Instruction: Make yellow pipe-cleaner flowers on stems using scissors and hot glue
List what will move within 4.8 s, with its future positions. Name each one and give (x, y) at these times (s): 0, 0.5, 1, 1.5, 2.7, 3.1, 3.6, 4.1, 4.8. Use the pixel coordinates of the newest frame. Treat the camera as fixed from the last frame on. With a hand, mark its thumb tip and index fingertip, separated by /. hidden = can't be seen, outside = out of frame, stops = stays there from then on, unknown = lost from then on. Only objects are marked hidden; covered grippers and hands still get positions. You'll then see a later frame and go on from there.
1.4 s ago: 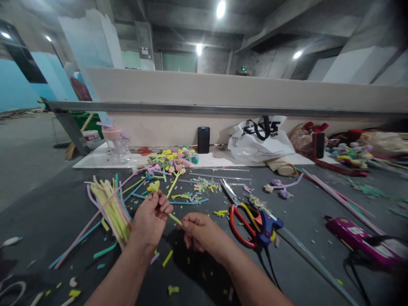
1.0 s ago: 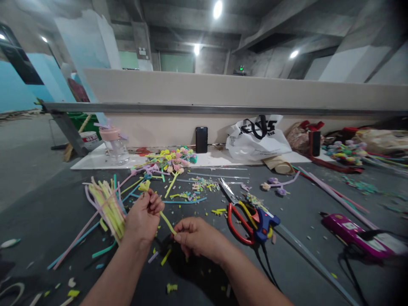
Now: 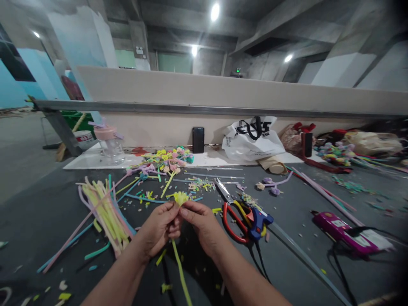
yellow pipe-cleaner flower with stem: (180, 200) (185, 205) (192, 199) (197, 195) (185, 205) stops
left hand: (183, 205)/(179, 214) (186, 212)/(184, 220) (190, 214)/(192, 223) (180, 204)/(183, 214) (178, 201)/(177, 209) (180, 203)/(179, 211) (177, 206)/(180, 205) stops
right hand: (182, 212)/(178, 206) (184, 215)/(185, 215) (190, 206)/(188, 209) (195, 203)/(191, 201) (188, 209)/(186, 213) (190, 208)/(187, 212) (190, 210)/(185, 214) (193, 209)/(188, 212) (194, 208)/(188, 210)

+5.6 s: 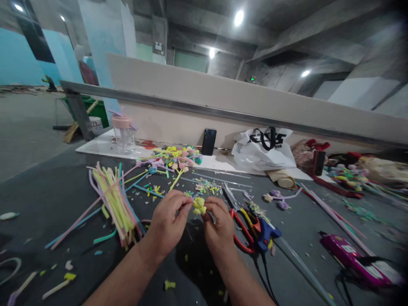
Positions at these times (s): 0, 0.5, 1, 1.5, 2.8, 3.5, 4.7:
yellow pipe-cleaner flower with stem: (199, 206) (198, 207) (200, 205) (194, 210) (189, 222) (186, 223) (201, 205)
left hand: (188, 204)/(194, 206) (187, 202)/(189, 205) (191, 207)/(194, 209) (186, 200)/(187, 205) (185, 197)/(191, 214) (187, 198)/(192, 214) (191, 207)/(192, 205)
right hand: (206, 211)/(201, 212) (204, 211)/(199, 214) (206, 211)/(203, 214) (199, 213)/(195, 217) (188, 228)/(190, 230) (185, 230)/(181, 226) (198, 211)/(196, 214)

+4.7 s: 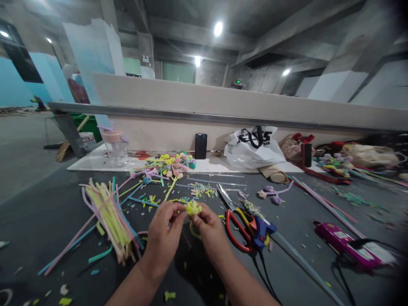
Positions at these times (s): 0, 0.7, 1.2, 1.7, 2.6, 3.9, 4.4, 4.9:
yellow pipe-cleaner flower with stem: (193, 209) (198, 211) (191, 207) (194, 207) hidden (165, 183) stops
left hand: (183, 212)/(184, 210) (184, 214)/(186, 205) (196, 215)/(198, 218) (201, 217)/(199, 227) unknown
right hand: (191, 215)/(190, 219) (206, 214)/(200, 214) (195, 216)/(198, 219) (198, 219)/(198, 224) (210, 203)/(213, 199) (204, 206)/(206, 199) (204, 205)/(206, 200) (207, 203)/(208, 200)

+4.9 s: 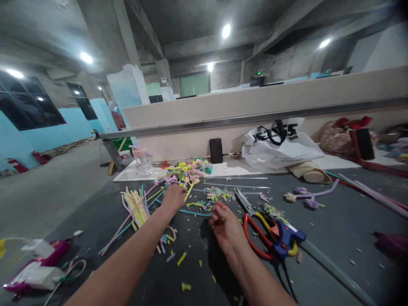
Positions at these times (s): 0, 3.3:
blue pipe cleaner: (191, 212) outside
right hand: (215, 206)/(218, 203) outside

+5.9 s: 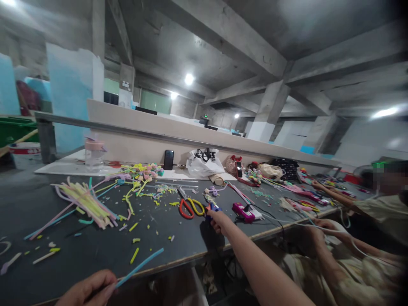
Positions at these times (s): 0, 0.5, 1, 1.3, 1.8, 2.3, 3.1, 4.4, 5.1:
blue pipe cleaner: hidden hidden (117, 248) (123, 238) (150, 237) (152, 246) (125, 253) (134, 215) (145, 216)
scissors with red and yellow handles: (188, 203) (186, 204) (184, 206) (195, 208) (187, 213) (175, 227) (179, 259) (178, 206) (171, 213)

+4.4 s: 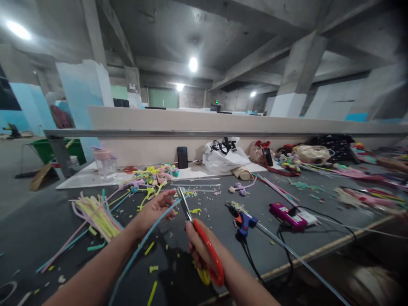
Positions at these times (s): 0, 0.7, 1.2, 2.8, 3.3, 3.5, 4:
blue pipe cleaner: (142, 244) (157, 240) (158, 240) (151, 252) (154, 251) stops
scissors with red and yellow handles: (197, 233) (192, 241) (192, 243) (205, 225) (203, 240) (205, 238) (200, 249)
left hand: (177, 210)/(176, 193) (174, 214)/(170, 219) (175, 216)/(171, 221) (175, 221)/(173, 228) (177, 220)/(174, 227) (177, 221)/(176, 227) (177, 222)/(178, 226)
right hand: (186, 220)/(189, 232) (188, 245)/(190, 239) (190, 246)/(190, 237) (192, 221)/(198, 236) (193, 243)/(198, 248) (195, 241)/(200, 247) (191, 251)/(196, 252)

